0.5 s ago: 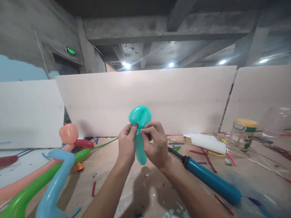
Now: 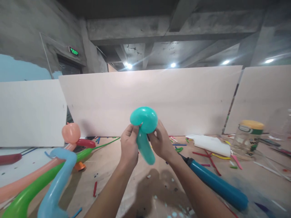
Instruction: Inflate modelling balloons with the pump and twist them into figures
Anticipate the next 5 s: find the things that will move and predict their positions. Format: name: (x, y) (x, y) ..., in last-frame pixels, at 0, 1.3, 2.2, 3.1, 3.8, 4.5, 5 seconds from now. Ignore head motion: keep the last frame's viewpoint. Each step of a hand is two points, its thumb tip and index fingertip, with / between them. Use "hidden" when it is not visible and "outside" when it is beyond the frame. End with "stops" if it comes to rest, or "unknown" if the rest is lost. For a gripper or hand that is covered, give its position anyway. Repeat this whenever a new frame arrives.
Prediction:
teal modelling balloon: (142, 136) (138, 152) (141, 143) (129, 140) (143, 141) (141, 140) (142, 138)
left hand: (139, 124)/(142, 125) (141, 130)/(145, 133) (148, 135)/(149, 134) (125, 121)/(129, 128) (140, 136)/(144, 131) (143, 135)/(138, 128) (144, 136)/(137, 127)
right hand: (149, 128)/(147, 131) (147, 132)/(148, 136) (154, 124)/(150, 123) (134, 141)/(129, 161) (148, 140)/(137, 152) (142, 140)/(142, 150) (143, 141)/(144, 147)

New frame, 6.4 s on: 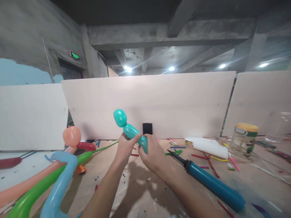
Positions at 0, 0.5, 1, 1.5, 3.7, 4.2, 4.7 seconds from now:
teal modelling balloon: (136, 136) (125, 135) (131, 153) (132, 153) (196, 152) stops
light blue modelling balloon: (62, 183) (62, 183) (62, 183) (62, 183) (97, 139) (152, 144) (153, 149)
left hand: (141, 133)/(136, 136) (127, 128)/(126, 131) (133, 145)/(136, 149) (135, 146)/(136, 151) (96, 148)/(101, 131) (141, 150)/(153, 144) unknown
right hand: (142, 146)/(143, 139) (149, 136)/(153, 133) (144, 137)/(153, 134) (143, 137)/(151, 133) unknown

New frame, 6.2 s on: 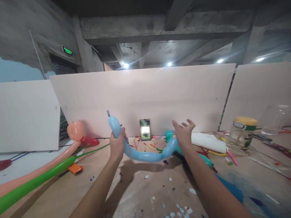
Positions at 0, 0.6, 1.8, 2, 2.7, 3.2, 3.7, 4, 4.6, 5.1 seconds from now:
light blue modelling balloon: (145, 157) (153, 153) (150, 152) (162, 164) (175, 114) (149, 93) (158, 104) (175, 115) (159, 126) (155, 131)
left hand: (125, 128)/(123, 128) (157, 154)/(152, 151) (124, 127)/(128, 124) (134, 130)/(139, 123) (123, 125)/(121, 134) (145, 136)/(147, 134) (153, 150)/(153, 148) (155, 149)/(154, 154) (152, 158)/(159, 163) (155, 157)/(159, 157)
right hand: (171, 121)/(183, 120) (162, 125)/(154, 127) (142, 154)/(145, 157) (144, 151)/(145, 152) (144, 138)/(146, 140) (146, 136)/(145, 137) (147, 140)/(146, 138) (149, 138)/(151, 142) (155, 146)/(150, 141) (162, 147)/(149, 137)

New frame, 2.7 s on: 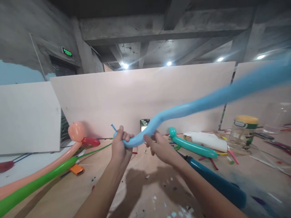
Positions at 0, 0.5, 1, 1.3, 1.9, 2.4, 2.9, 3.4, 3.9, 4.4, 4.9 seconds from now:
light blue modelling balloon: (175, 113) (148, 93) (157, 103) (174, 113) (159, 125) (156, 131) (139, 126) (133, 127) (123, 133) (122, 140) (123, 133)
left hand: (123, 125)/(121, 134) (145, 135)/(147, 133) (154, 149)/(154, 147) (155, 148)/(154, 153) (152, 157)/(160, 162) (155, 156)/(160, 156) (157, 152)/(157, 146) (154, 150)/(153, 150) (153, 147)/(155, 149) (145, 141)/(147, 137) (145, 143)/(148, 139)
right hand: (144, 137)/(146, 139) (146, 135)/(145, 137) (147, 139)/(146, 138) (149, 137)/(151, 141) (155, 145)/(150, 140) (162, 146)/(149, 137) (151, 138)/(150, 137) (145, 141)/(148, 144) (147, 139)/(147, 140) (149, 134)/(151, 138) (149, 134)/(151, 139)

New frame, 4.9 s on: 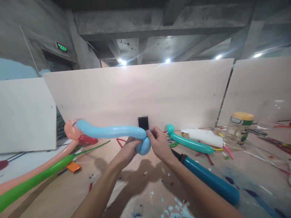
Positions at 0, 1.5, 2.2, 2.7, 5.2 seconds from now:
light blue modelling balloon: (121, 131) (135, 110) (143, 110) (141, 114) (162, 156)
left hand: (143, 140)/(146, 136) (144, 138)/(147, 134) (141, 136)/(144, 135) (143, 138)/(143, 138) (140, 143)/(143, 145)
right hand: (147, 131)/(150, 137) (145, 132)/(147, 137) (145, 141)/(146, 134) (146, 142)/(141, 138) (147, 138)/(149, 138)

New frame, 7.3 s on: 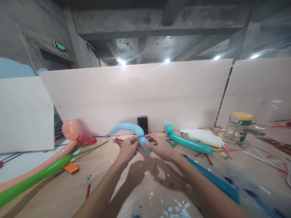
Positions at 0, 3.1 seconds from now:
light blue modelling balloon: (132, 127) (150, 145)
left hand: (144, 140)/(142, 144) (141, 135)/(137, 141)

